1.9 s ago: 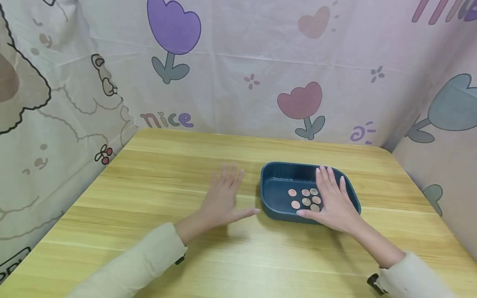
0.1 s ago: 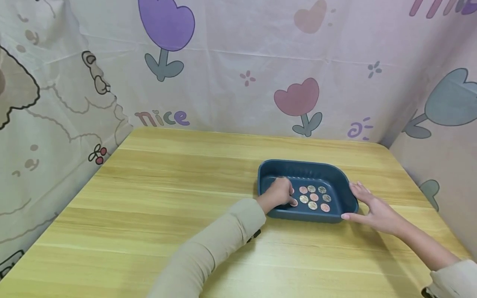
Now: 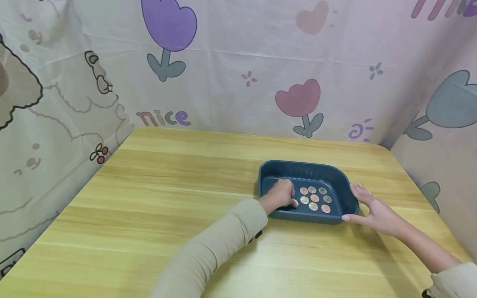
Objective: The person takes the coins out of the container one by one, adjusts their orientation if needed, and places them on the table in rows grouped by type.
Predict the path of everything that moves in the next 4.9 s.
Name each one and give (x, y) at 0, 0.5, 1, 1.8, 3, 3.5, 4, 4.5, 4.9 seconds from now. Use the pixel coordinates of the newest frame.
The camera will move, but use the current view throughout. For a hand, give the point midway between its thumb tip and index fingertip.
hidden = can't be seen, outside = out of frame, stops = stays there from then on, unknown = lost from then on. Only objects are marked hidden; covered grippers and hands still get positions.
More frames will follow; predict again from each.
copper coin: (294, 204) (295, 204) (298, 199) (251, 169) hidden (242, 183) stops
left hand: (292, 204) (289, 204) (291, 199) (243, 170) (253, 169) (286, 177) (288, 188) (289, 194) (286, 191)

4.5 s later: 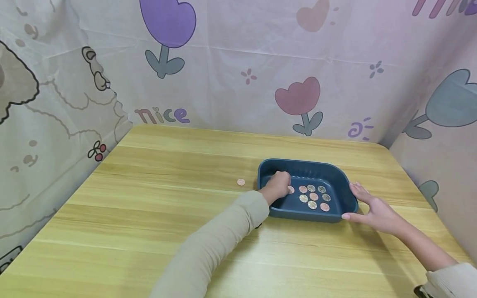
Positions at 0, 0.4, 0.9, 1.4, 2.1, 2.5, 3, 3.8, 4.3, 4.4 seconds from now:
copper coin: (291, 190) (291, 191) (291, 183) (249, 174) (223, 179) stops
left hand: (288, 192) (285, 189) (284, 182) (242, 175) (214, 183) (215, 183) (242, 167) (295, 183) (303, 195) (303, 196)

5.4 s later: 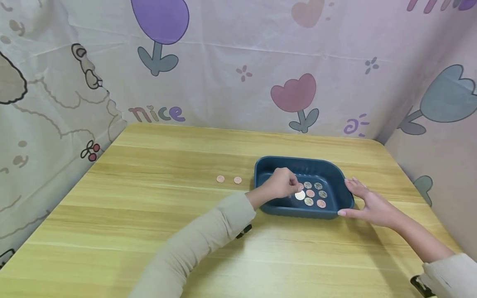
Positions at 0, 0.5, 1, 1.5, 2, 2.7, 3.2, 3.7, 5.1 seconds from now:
gold coin: (300, 195) (282, 186) (259, 184) (240, 193) (237, 198) stops
left hand: (296, 192) (276, 185) (251, 184) (231, 194) (229, 201) (235, 186) (266, 176) (296, 183) (305, 201)

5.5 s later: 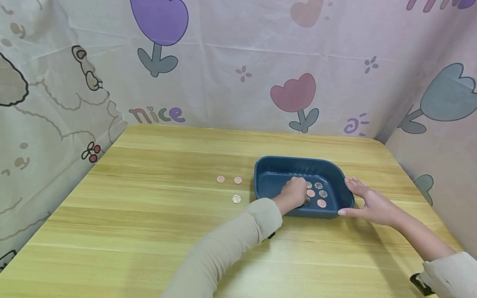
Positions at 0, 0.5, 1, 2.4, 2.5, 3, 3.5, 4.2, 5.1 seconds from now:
gold coin: (307, 199) (301, 190) (283, 181) (220, 197) stops
left hand: (302, 199) (296, 190) (276, 181) (208, 200) (207, 200) (212, 191) (251, 174) (294, 180) (322, 194)

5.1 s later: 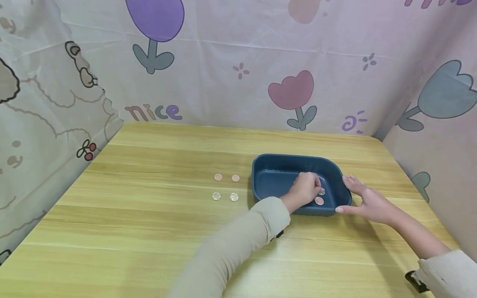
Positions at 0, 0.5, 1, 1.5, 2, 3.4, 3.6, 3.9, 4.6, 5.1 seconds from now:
copper coin: (319, 200) (321, 201) (319, 201) (316, 191) (304, 182) (223, 174) (211, 173) (203, 176) stops
left hand: (320, 192) (316, 200) (316, 201) (308, 189) (298, 182) (216, 174) (202, 174) (194, 177) (192, 178) (214, 168)

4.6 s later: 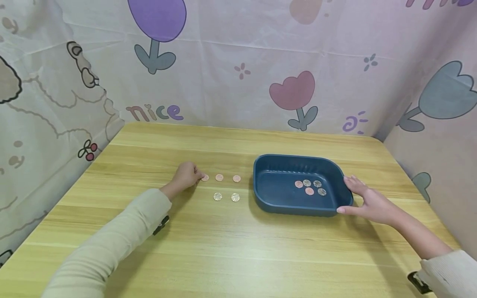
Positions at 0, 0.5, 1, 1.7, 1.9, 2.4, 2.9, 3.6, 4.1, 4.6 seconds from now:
left hand: (194, 178) (216, 168) (243, 168) (279, 169) (288, 171) (312, 179) (308, 191) (308, 192) (305, 191) (302, 183)

